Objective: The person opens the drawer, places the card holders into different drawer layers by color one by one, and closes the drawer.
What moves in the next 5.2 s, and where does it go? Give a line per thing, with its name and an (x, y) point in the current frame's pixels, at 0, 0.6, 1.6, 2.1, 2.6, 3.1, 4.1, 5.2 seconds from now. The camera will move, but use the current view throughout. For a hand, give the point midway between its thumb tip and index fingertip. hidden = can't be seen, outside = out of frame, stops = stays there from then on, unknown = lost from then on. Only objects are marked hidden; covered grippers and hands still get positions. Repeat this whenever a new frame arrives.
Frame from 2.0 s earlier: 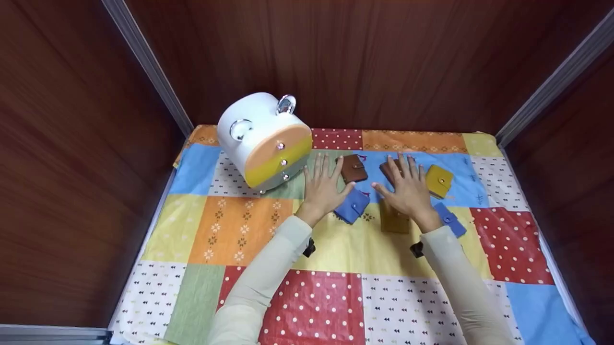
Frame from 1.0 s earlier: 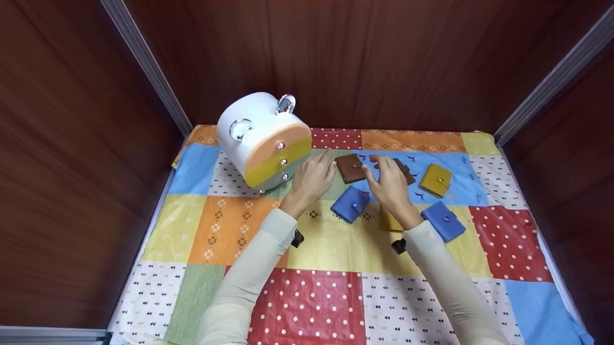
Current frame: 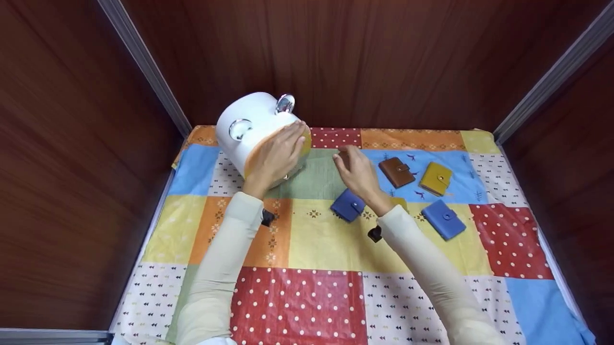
orange drawer: (257, 153) (257, 153) (257, 153) (257, 153) (257, 153) (286, 138) stops
left hand: (309, 130) (290, 123) (282, 127) stops
right hand: (340, 150) (324, 148) (302, 140) (295, 142) (288, 145) stops

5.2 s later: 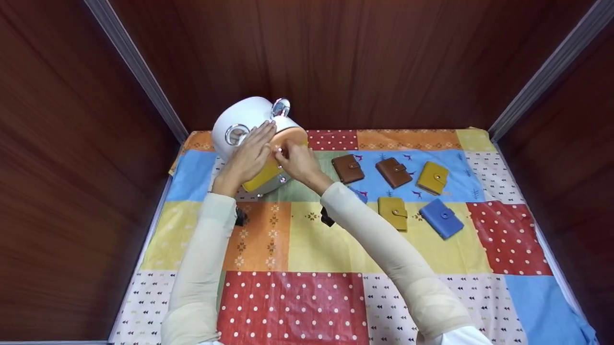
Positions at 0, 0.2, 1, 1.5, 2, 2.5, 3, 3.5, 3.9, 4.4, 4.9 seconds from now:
orange drawer: (281, 141) (281, 142) (280, 146) (280, 149) (283, 150) (284, 152) (285, 154) (287, 156) (288, 158) stops
right hand: (284, 149) (284, 150) (288, 154) (290, 156) (293, 158) (295, 160) (298, 163) (301, 165) (303, 167) (305, 171) (309, 174)

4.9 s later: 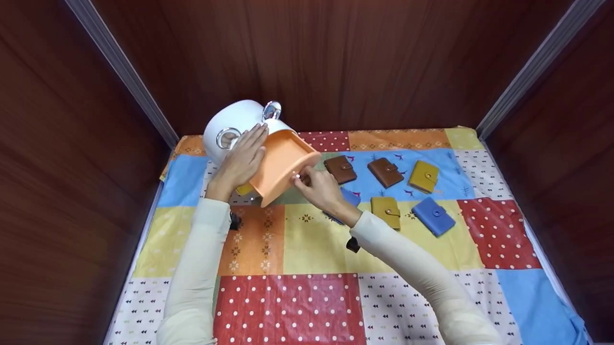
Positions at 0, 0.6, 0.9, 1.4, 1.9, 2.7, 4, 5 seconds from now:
right hand: (302, 176) (304, 179) (304, 179) (304, 180) (307, 175) (327, 161) (350, 154) (354, 159)

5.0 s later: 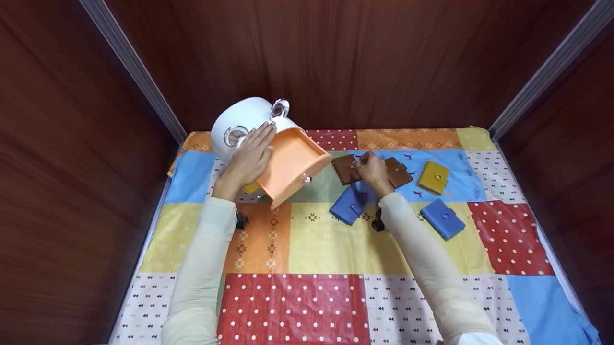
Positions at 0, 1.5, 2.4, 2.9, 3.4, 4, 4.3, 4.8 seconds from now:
right hand: (363, 158) (366, 172) (367, 177) (365, 169) (365, 172) (364, 171) (363, 167) (363, 160)

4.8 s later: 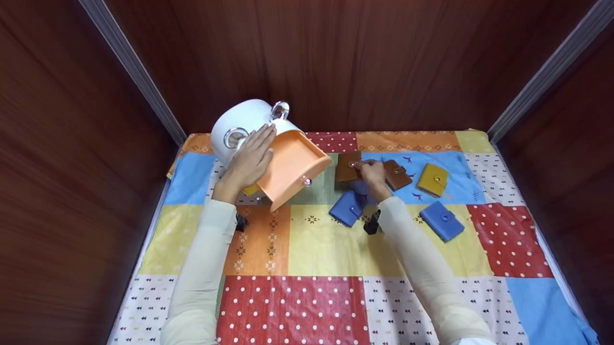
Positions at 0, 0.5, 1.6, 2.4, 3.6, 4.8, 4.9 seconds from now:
brown card holder: (348, 167) (350, 161) (348, 154) (348, 144) (339, 134) (324, 137) (323, 137)
right hand: (362, 162) (364, 157) (362, 148) (363, 137) (355, 127) (340, 129) (339, 129)

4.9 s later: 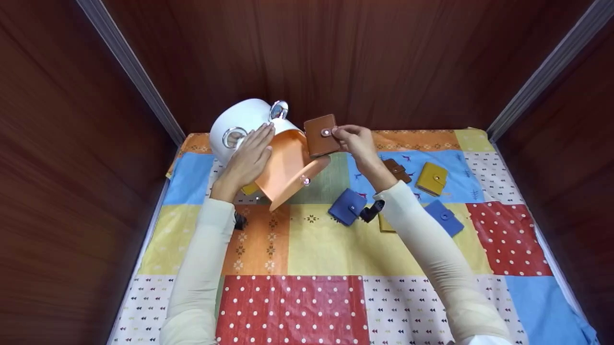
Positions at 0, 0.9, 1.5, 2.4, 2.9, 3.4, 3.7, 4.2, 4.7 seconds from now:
brown card holder: (322, 136) (310, 141) (300, 146) (288, 150) (285, 157) (288, 165) stops
right hand: (338, 128) (326, 133) (315, 137) (300, 143) (298, 147) (304, 146) (306, 144) (317, 139) (332, 136)

